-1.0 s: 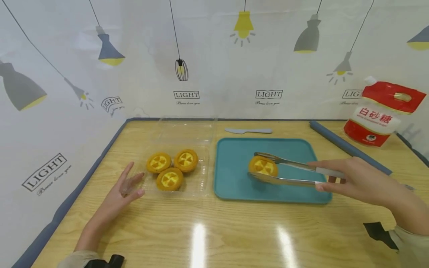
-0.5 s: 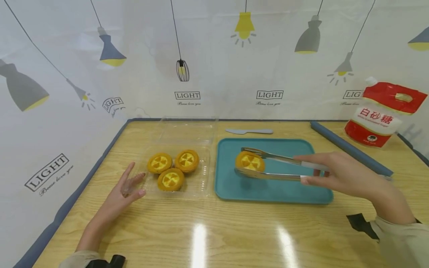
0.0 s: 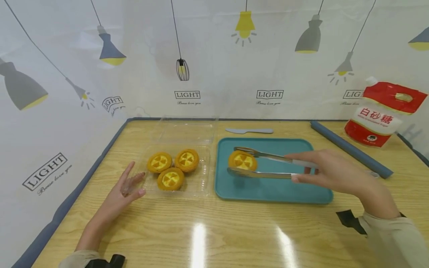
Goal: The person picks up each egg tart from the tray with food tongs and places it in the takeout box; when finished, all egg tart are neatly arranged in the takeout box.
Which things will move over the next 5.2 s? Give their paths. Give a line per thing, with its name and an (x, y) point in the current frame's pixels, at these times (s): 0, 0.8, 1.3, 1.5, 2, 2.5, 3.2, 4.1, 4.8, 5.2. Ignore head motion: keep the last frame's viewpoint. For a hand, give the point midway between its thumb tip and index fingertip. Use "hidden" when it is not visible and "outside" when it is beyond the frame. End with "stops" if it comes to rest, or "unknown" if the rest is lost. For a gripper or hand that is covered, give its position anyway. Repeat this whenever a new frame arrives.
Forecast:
egg tart: (243, 162) (228, 163) (221, 160) (219, 160) (208, 162) (205, 163) (195, 175) (195, 180) stops
metal food tongs: (282, 165) (268, 166) (260, 163) (258, 163) (248, 164) (244, 164) (235, 171) (235, 171) (237, 164) (257, 154)
right hand: (284, 168) (266, 167) (260, 163) (258, 164) (247, 164) (243, 163) (231, 171) (232, 170) (235, 165) (256, 157)

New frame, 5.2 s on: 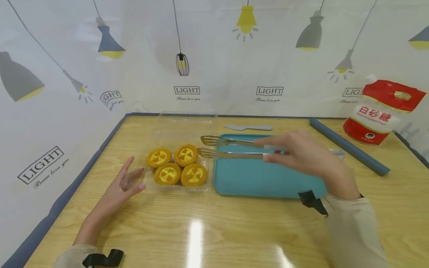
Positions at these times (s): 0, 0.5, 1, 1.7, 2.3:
metal food tongs: (257, 150) (311, 143) (348, 142) (352, 156) (347, 157)
right hand: (256, 153) (311, 143) (345, 147) (354, 162) (346, 165)

